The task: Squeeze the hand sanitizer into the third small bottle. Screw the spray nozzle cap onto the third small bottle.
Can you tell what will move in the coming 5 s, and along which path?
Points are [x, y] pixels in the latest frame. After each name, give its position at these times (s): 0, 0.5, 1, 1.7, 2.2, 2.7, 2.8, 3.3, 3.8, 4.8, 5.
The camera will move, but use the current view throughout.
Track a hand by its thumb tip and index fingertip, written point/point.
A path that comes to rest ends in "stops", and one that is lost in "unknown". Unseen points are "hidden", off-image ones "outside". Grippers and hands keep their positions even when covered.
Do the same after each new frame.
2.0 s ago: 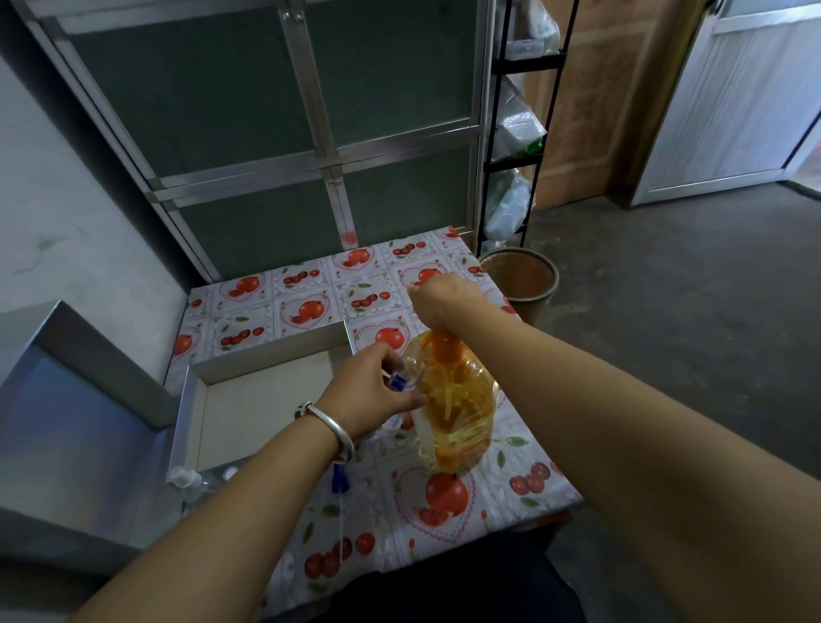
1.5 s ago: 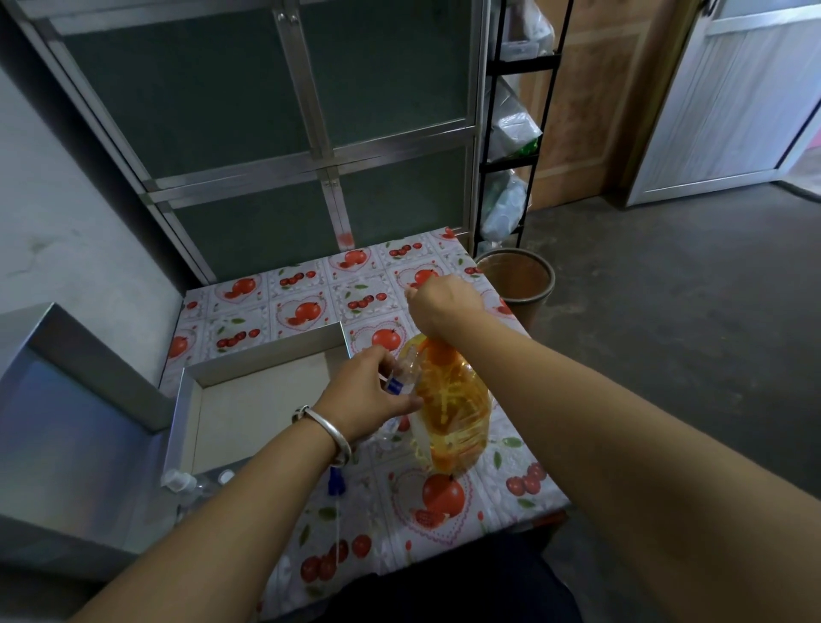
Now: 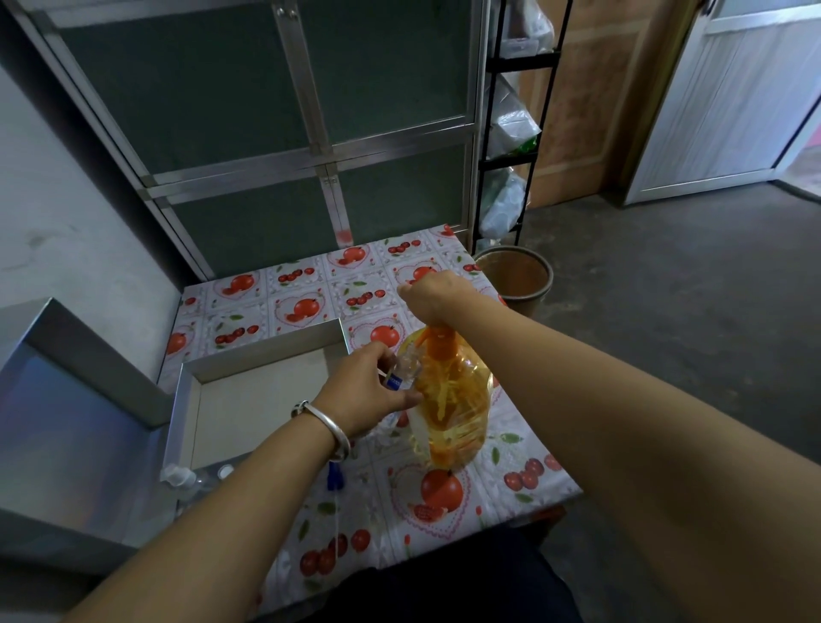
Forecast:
small clear bottle with blue label: [399, 378] [398, 378] [397, 379] [400, 378] [400, 379] [396, 387] [397, 383] [334, 380] [280, 472] [285, 448] [286, 444]
blue spray nozzle cap: [335, 477] [335, 477] [335, 477] [335, 477] [335, 477] [335, 477] [335, 477] [335, 477] [335, 477] [280, 317] [281, 308]
left hand: [426, 391]/[401, 364] [426, 392]/[403, 366] [425, 393]/[400, 370] [428, 393]/[401, 370] [428, 393]/[401, 369] [425, 390]/[402, 367] [426, 388]/[405, 364] [360, 380]/[337, 355] [304, 467]/[274, 455] [307, 441]/[283, 440] [306, 438]/[280, 436]
right hand: [408, 283]/[416, 288] [410, 286]/[414, 297] [412, 284]/[423, 308] [401, 280]/[419, 294] [410, 286]/[417, 298] [396, 286]/[413, 283] [397, 288]/[410, 280] [364, 287]/[383, 293] [324, 452]/[332, 450] [265, 326]/[273, 315] [266, 320]/[274, 304]

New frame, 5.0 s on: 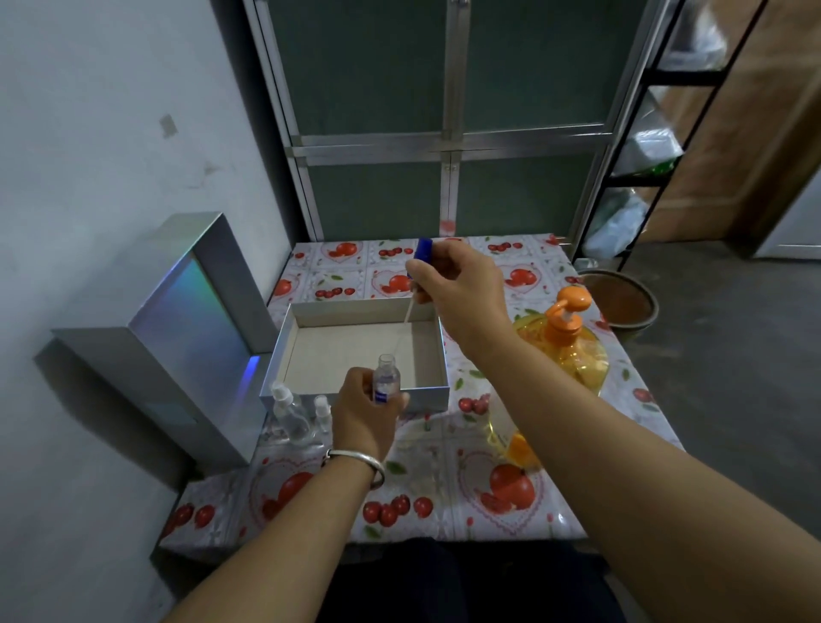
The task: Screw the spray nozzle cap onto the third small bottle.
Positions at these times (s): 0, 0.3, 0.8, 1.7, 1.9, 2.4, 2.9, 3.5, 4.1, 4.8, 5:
small clear bottle with blue label: [386, 387] [394, 384] [392, 366] [385, 356] [383, 352] [381, 351] [380, 351] [381, 356] [386, 360] [363, 396] [361, 415]
blue spray nozzle cap: [423, 252] [421, 257] [400, 320] [389, 313] [386, 305] [383, 306] [382, 307] [385, 315] [392, 319] [367, 356] [362, 382]
left hand: [405, 387]/[383, 377] [413, 387]/[393, 375] [412, 370]/[392, 356] [407, 359]/[387, 343] [404, 349]/[388, 334] [396, 344]/[385, 329] [395, 343]/[384, 325] [398, 348]/[388, 335] [399, 353]/[391, 347] [327, 401]/[308, 363] [299, 426]/[268, 397]
right hand: [410, 259]/[416, 249] [408, 263]/[416, 252] [390, 326]/[392, 320] [378, 325]/[383, 317] [376, 322]/[374, 315] [370, 319]/[386, 299] [365, 320]/[383, 301] [372, 326]/[379, 315] [376, 324]/[391, 322] [348, 382]/[354, 368] [345, 406]/[351, 394]

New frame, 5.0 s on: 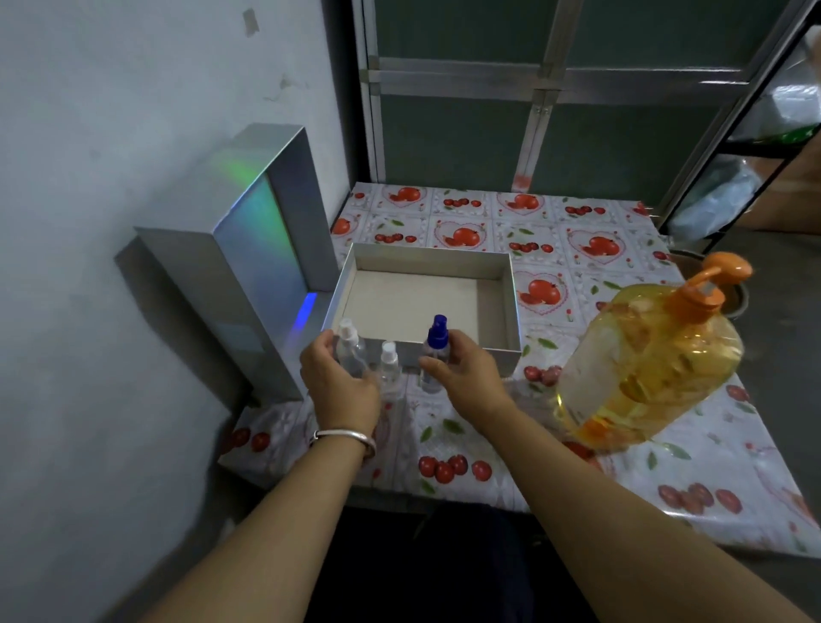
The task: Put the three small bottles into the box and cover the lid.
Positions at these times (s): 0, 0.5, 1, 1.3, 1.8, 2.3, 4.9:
small clear bottle with blue label: [432, 367] [412, 369] [408, 371] [423, 359] [493, 281] [481, 318] hidden
blue spray nozzle cap: [437, 333] [413, 349] [408, 352] [426, 335] [496, 240] [479, 281] hidden
larger clear spray bottle with white cap: [353, 357] [353, 358] [354, 361] [362, 356] [441, 281] [444, 311] hidden
smaller clear spray bottle with white cap: [390, 374] [390, 374] [384, 362] [397, 346] [472, 265] [467, 308] hidden
holographic silver box lid: [250, 259] [250, 259] [250, 259] [250, 259] [250, 259] [250, 259] [291, 250]
left hand: [366, 369]/[336, 334] [364, 358]/[342, 341] [366, 367]/[350, 344] [378, 367]/[358, 338] [452, 297]/[436, 273] [457, 327]/[435, 313] [347, 334]/[349, 330]
right hand: [417, 356]/[424, 345] [396, 376]/[404, 355] [383, 392]/[386, 363] [394, 382]/[401, 356] [465, 298]/[469, 283] [454, 333]/[468, 327] [313, 196]/[313, 181]

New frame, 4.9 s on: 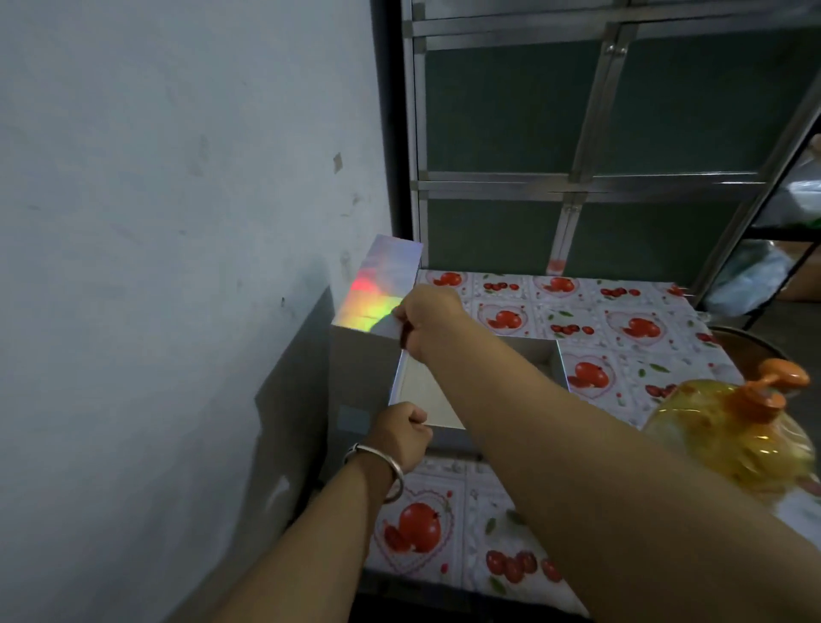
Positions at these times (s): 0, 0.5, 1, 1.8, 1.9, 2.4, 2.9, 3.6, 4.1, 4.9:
holographic silver box lid: [369, 347] [430, 376] [442, 378] [481, 357] [482, 361] [476, 367] [472, 370] [472, 370] [459, 338] [449, 282]
left hand: [422, 425]/[420, 420] [500, 459]/[512, 459] [406, 401]/[378, 390] [402, 366]/[399, 361] [404, 367]/[400, 362] [402, 363]/[395, 369] [402, 367]/[386, 381] [425, 372]/[421, 412] [442, 339]/[451, 365] [435, 286]/[433, 306]
right hand: [399, 307]/[404, 298] [484, 312]/[516, 331] [527, 345]/[538, 368] [592, 355]/[592, 389] [592, 361]/[593, 393] [576, 371]/[576, 406] [579, 369]/[575, 391] [583, 377]/[568, 408] [568, 344]/[545, 369] [537, 295]/[524, 311]

